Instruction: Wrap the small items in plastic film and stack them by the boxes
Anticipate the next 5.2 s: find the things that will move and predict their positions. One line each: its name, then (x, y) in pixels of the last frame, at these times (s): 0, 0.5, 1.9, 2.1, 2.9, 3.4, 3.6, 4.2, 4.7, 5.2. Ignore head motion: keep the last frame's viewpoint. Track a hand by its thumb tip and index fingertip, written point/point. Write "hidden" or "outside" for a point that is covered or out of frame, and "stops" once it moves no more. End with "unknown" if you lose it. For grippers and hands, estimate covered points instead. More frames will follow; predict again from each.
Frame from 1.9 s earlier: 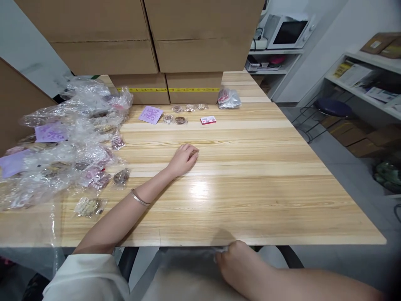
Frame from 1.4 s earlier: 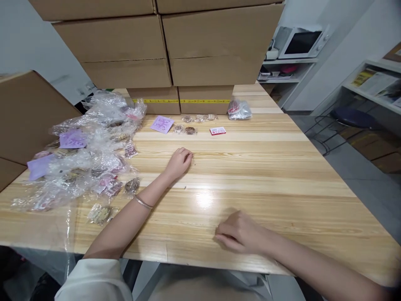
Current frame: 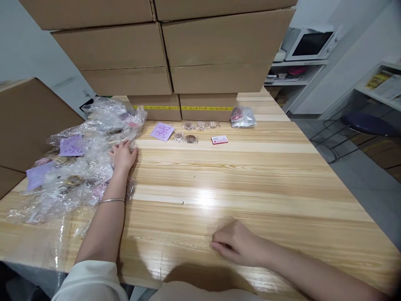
clear plastic film sheet: hidden hidden (233, 175) (231, 170) (228, 175) (219, 176) (212, 186) (208, 188) (209, 187) (211, 195)
left hand: (137, 148)/(132, 142) (117, 124)/(112, 110) (202, 162)/(203, 165) (220, 179)/(218, 184) (201, 157)/(203, 165) (171, 147)/(172, 144) (171, 153)/(164, 141) (210, 180)/(199, 166) (210, 192)/(205, 170) (213, 210)/(218, 183)
right hand: (215, 245)/(227, 254) (216, 243)/(228, 253) (262, 160)/(250, 158) (254, 168)/(238, 157) (259, 158)/(247, 165) (253, 178)/(275, 131) (242, 189)/(244, 156) (232, 178)/(233, 181) (262, 170)/(261, 182) (225, 164)/(222, 158)

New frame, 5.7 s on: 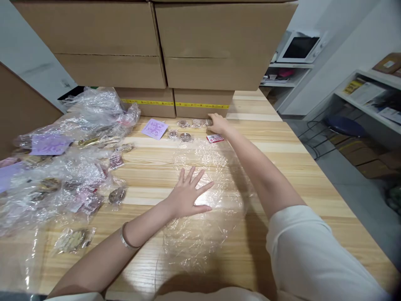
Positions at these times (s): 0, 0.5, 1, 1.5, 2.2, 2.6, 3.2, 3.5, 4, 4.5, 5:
clear plastic film sheet: (204, 196) (203, 197) (206, 196) (207, 192) (208, 189) (206, 173) (206, 170) (206, 168) (211, 177) (208, 174) (210, 183)
bunch of small clear packets: (203, 123) (194, 123) (210, 134) (210, 189) (210, 189) (210, 189) (213, 184) (210, 179) (214, 184) (211, 180) (213, 184)
left hand: (212, 211)/(215, 183) (214, 210)/(215, 182) (221, 200)/(206, 174) (173, 218)/(191, 204) (185, 201)/(187, 207) (192, 177)/(188, 190) (206, 194)/(212, 178) (203, 192)/(208, 170) (190, 176)/(185, 186) (192, 196)/(206, 179) (187, 175)/(182, 182)
right hand: (209, 127)/(209, 117) (192, 128)/(194, 121) (208, 141)/(206, 134) (238, 209)/(218, 194) (238, 267)/(225, 227) (235, 191)/(231, 192) (223, 193)/(221, 168) (221, 195)/(216, 171) (236, 182)/(237, 192) (228, 200)/(219, 178) (237, 179)/(235, 189)

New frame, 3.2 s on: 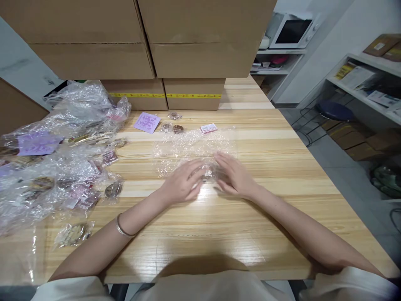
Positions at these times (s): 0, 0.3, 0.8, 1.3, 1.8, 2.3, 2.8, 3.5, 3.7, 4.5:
clear plastic film sheet: (199, 159) (199, 157) (204, 166) (202, 163) (204, 172) (203, 168) (198, 171) (197, 160) (200, 161) (202, 162)
left hand: (200, 182)/(206, 166) (197, 180)/(201, 159) (184, 166)/(179, 176) (187, 185)/(199, 168) (181, 165)/(177, 173) (201, 197)/(204, 198) (193, 172)/(199, 160) (195, 188)/(210, 181) (207, 184)/(209, 162) (201, 182)/(200, 179)
right hand: (217, 180)/(213, 156) (215, 183)/(209, 160) (228, 169)/(230, 178) (221, 186)/(213, 166) (229, 166)/(228, 176) (211, 181)/(203, 165) (213, 185)/(203, 173) (209, 165)/(210, 160) (207, 156)/(208, 159) (211, 186)/(208, 163)

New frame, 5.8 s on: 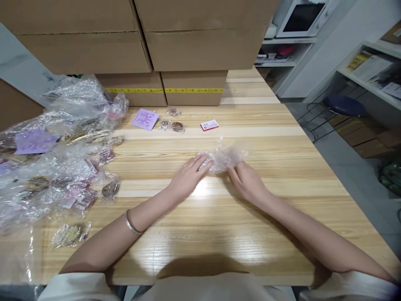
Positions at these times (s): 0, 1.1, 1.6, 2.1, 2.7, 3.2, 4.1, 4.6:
clear plastic film sheet: (219, 159) (229, 100) stops
clear plastic film sheet: hidden hidden hidden hidden (79, 167) (151, 143) (195, 169) (227, 183)
small clear packet of beige items: (116, 140) (116, 140) (116, 140) (145, 135) (175, 149) stops
left hand: (200, 172)/(212, 163) (190, 155)/(191, 151) (161, 145)/(156, 133) (142, 137)/(137, 126) (133, 146)/(131, 140) (155, 136)/(151, 129) (203, 165)/(205, 161) (197, 148)/(213, 153)
right hand: (224, 167)/(226, 168) (233, 97)/(235, 99) (222, 117)/(230, 106) (207, 168)/(201, 154) (208, 167)/(200, 155) (207, 166)/(201, 153) (213, 163)/(209, 151) (243, 173)/(225, 160)

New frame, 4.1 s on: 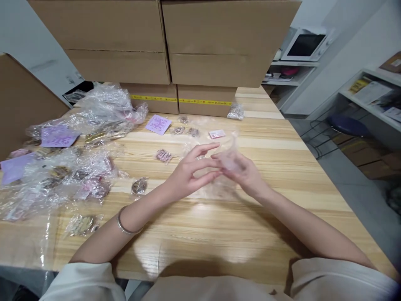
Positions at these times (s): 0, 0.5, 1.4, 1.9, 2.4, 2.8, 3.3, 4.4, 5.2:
clear plastic film sheet: (218, 166) (240, 182) (211, 185) (219, 185) (217, 182) (217, 182) (218, 192) (219, 165) (216, 165)
small clear packet of beige items: (185, 154) (185, 154) (195, 154) (201, 154) (175, 145) hidden hidden (217, 176) (215, 180)
left hand: (217, 167)/(217, 165) (209, 153)/(222, 159) (192, 152)/(197, 159) (209, 167)/(212, 154) (186, 152)/(185, 154) (175, 149)/(178, 143) (220, 186)/(235, 181) (197, 178)/(203, 159) (209, 196)/(214, 169)
right hand: (224, 167)/(220, 156) (251, 178)/(234, 166) (228, 168)/(225, 155) (231, 163)/(227, 152) (232, 162)/(227, 151) (230, 167)/(230, 151) (218, 209)/(212, 190) (227, 171)/(223, 159) (223, 200)/(218, 170)

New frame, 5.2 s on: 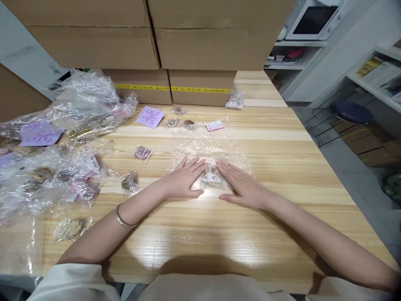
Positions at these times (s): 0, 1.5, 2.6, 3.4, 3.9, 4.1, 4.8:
clear plastic film sheet: (211, 161) (212, 167) (214, 171) (213, 170) (223, 168) (228, 170) (213, 170)
left hand: (205, 193)/(210, 164) (178, 171)/(173, 177) (180, 160)/(177, 169) (199, 194)/(202, 185) (212, 189)/(210, 169) (221, 193)/(223, 172) (214, 189)/(221, 173)
right hand: (220, 197)/(214, 165) (243, 165)/(249, 175) (246, 166)/(243, 173) (219, 195)/(217, 168) (218, 195)/(216, 177) (221, 193)/(224, 186) (216, 189)/(213, 164)

